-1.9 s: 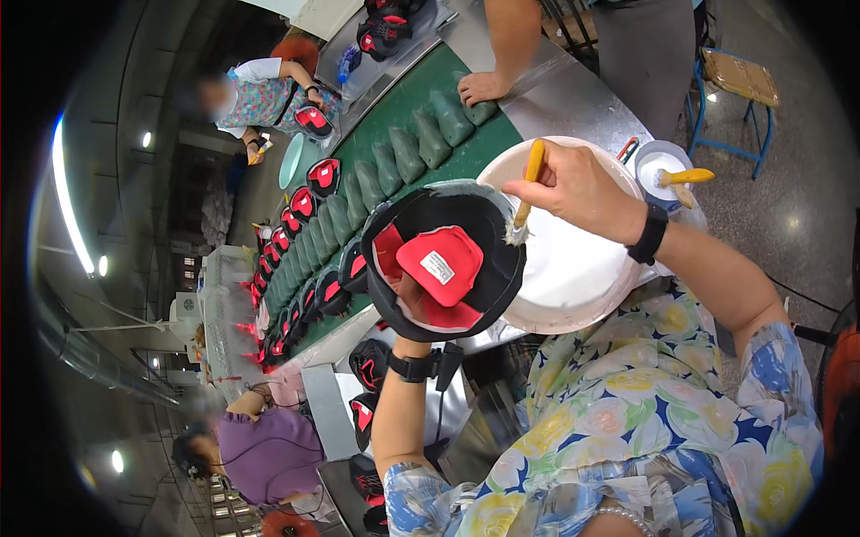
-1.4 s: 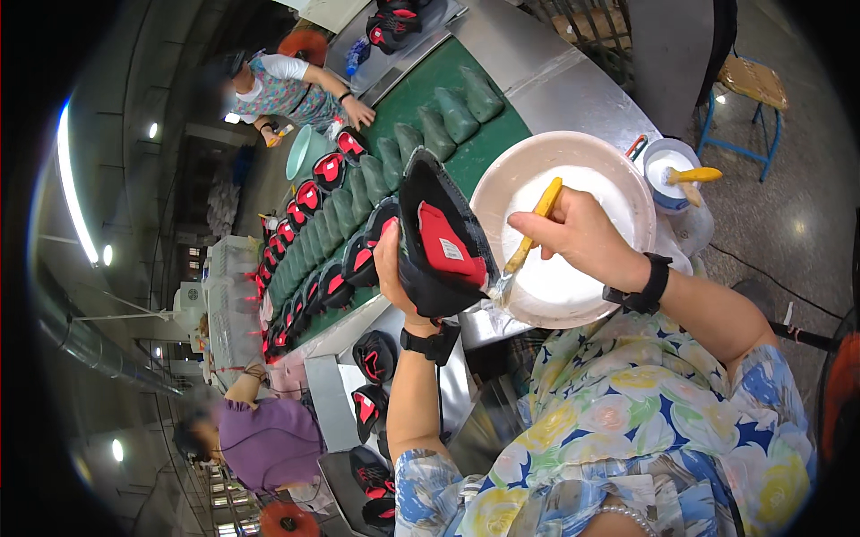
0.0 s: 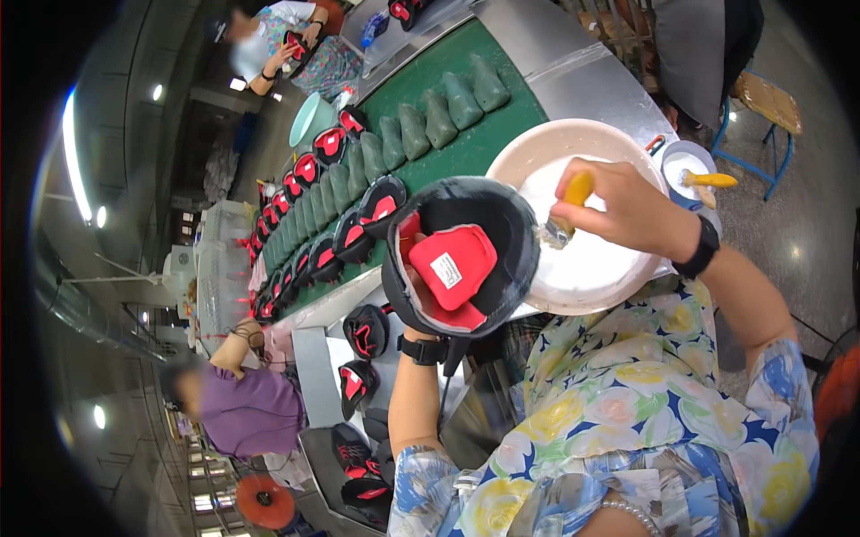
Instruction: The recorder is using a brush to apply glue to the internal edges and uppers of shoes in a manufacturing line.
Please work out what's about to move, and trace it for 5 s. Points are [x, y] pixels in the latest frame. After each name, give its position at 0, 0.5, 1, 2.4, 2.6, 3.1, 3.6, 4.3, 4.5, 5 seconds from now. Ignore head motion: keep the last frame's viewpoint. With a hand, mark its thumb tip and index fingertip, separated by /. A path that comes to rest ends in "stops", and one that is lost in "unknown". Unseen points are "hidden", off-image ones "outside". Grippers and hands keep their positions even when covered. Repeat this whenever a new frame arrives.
yellow-handled glue brush: [568, 208] [561, 237] [599, 187] [597, 172] [563, 209] [600, 144] [612, 177] [634, 189] [629, 187] [616, 202]
black shoe upper with red lining: [460, 258] [445, 248] hidden hidden hidden [403, 192] stops
black shoe upper with red lining: [383, 205] [383, 205] [383, 205] [408, 166] [477, 151] [502, 156] [376, 194] [362, 226] stops
black shoe upper with red lining: [365, 332] [365, 332] [365, 332] [365, 332] [365, 332] [365, 332] [365, 332] [365, 332] [365, 332] [414, 332]
right hand: [556, 222]/[566, 207] [556, 256]/[561, 239] [598, 185]/[602, 176] [599, 179]/[598, 161] [564, 218]/[568, 195] [586, 146]/[611, 135] [622, 159]/[628, 154] [639, 169]/[645, 167] [635, 165]/[641, 164] [615, 188]/[621, 183]

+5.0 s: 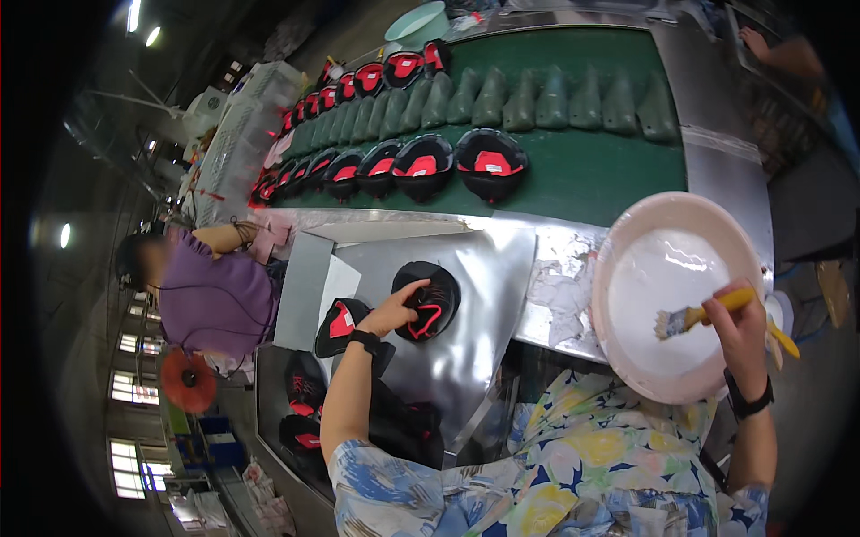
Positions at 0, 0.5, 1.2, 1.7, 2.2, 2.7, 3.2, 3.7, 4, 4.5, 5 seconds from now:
yellow-handled glue brush: [703, 313] [673, 310] [752, 265] [731, 291] [711, 334] [748, 288] [739, 316] [731, 318] [742, 310] [722, 317] [727, 298]
black shoe upper with red lining: [426, 301] [477, 254] [634, 244] [656, 240] [641, 371] [684, 350] [531, 195] [519, 159] stops
black shoe upper with red lining: [340, 326] [340, 326] [340, 326] [340, 326] [340, 326] [340, 326] [340, 326] [340, 326] [340, 326] [415, 295] [494, 281]
left hand: [415, 312]/[427, 286] [452, 242]/[452, 198] [594, 223]/[601, 178] [598, 201]/[603, 172] [621, 295]/[633, 269] [601, 257]/[622, 239] [500, 208]/[502, 199] [497, 192]/[488, 170] [418, 203]/[414, 183] [415, 319]/[404, 282] [477, 268]/[467, 259]
right hand: [710, 301]/[716, 300] [666, 326]/[672, 312] [750, 260]/[753, 262] [739, 281]/[728, 284] [702, 342]/[715, 326] [743, 302]/[751, 285] [744, 313]/[747, 307] [740, 313]/[743, 308] [754, 303]/[752, 299] [731, 307]/[734, 303] [726, 295]/[733, 289]

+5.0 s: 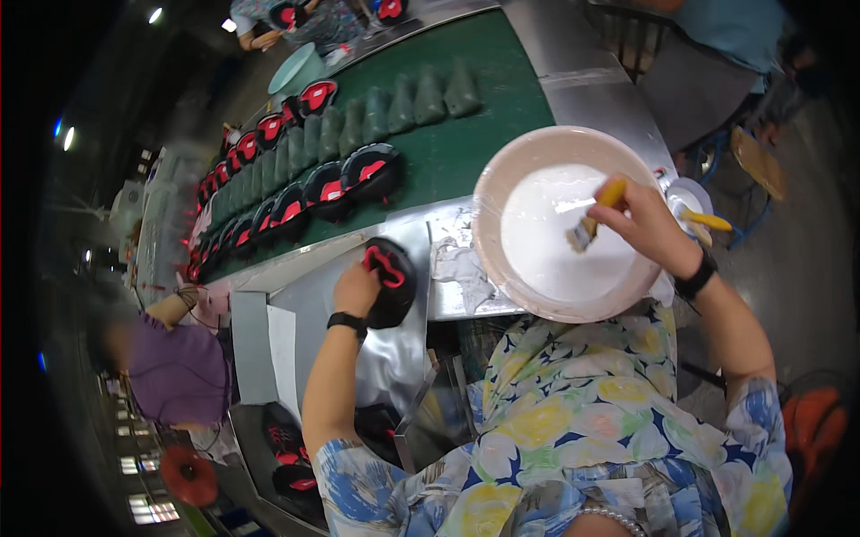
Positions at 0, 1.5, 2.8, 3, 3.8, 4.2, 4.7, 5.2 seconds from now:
yellow-handled glue brush: [597, 215] [582, 201] [626, 176] [624, 168] [618, 207] [592, 242] [645, 212] [655, 214]
black shoe upper with red lining: [387, 281] [496, 198] [521, 260] [525, 254] [486, 222] [472, 206] [402, 171] [406, 159]
left hand: [373, 275]/[364, 269] [445, 200]/[426, 164] [456, 226]/[464, 204] [458, 217]/[465, 195] [431, 221]/[439, 199] [425, 218]/[430, 196] [390, 193]/[395, 184] [391, 191]/[382, 183]
right hand: [593, 212]/[603, 205] [578, 184]/[584, 192] [616, 183]/[622, 172] [615, 183]/[623, 166] [612, 214]/[617, 198] [589, 251]/[597, 233] [654, 207]/[656, 199] [667, 200]/[666, 196]

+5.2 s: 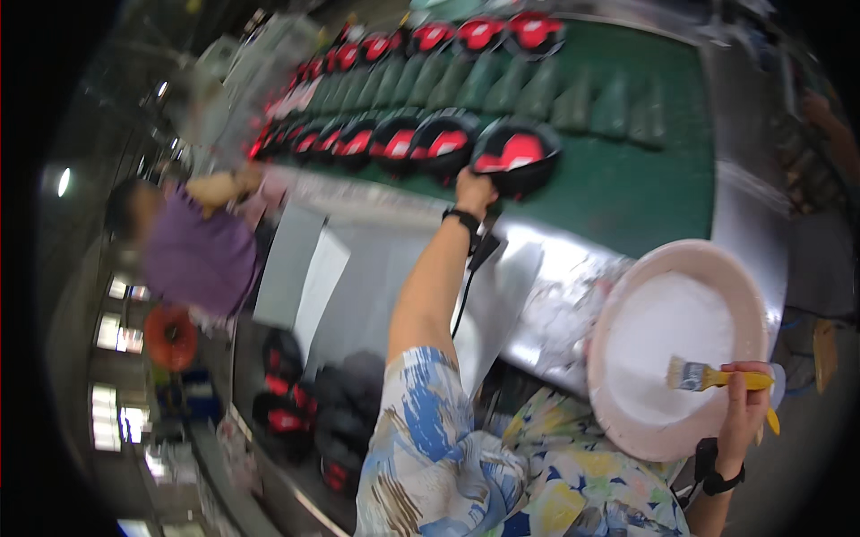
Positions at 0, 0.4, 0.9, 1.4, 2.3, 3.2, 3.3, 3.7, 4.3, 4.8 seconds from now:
yellow-handled glue brush: [719, 379] [724, 362] [708, 370] [694, 326] [753, 332] [723, 370] [746, 373] [705, 406] [718, 368] [739, 389]
black shoe upper with red lining: hidden [356, 382] [424, 311] [448, 305] [595, 303] [610, 280] [612, 298] [599, 385] [630, 370] [615, 349]
black shoe upper with red lining: hidden [393, 402] [461, 320] [478, 334] [543, 384] stops
left hand: [483, 175]/[477, 160] [340, 336]/[323, 316] [418, 240]/[407, 251] [412, 314]/[438, 286] [531, 194]/[532, 168] [583, 248]/[586, 203] [565, 249]/[583, 223] [620, 347]/[641, 319] [617, 320]/[649, 316] [596, 299]/[627, 295]
right hand: [737, 375]/[738, 369] [752, 355]/[745, 347] [728, 366]/[729, 356] [691, 329]/[697, 325] [748, 341]/[757, 320] [742, 369]/[737, 352] [753, 376]/[759, 357] [695, 417]/[714, 406] [706, 379]/[716, 364] [725, 397]/[738, 386]

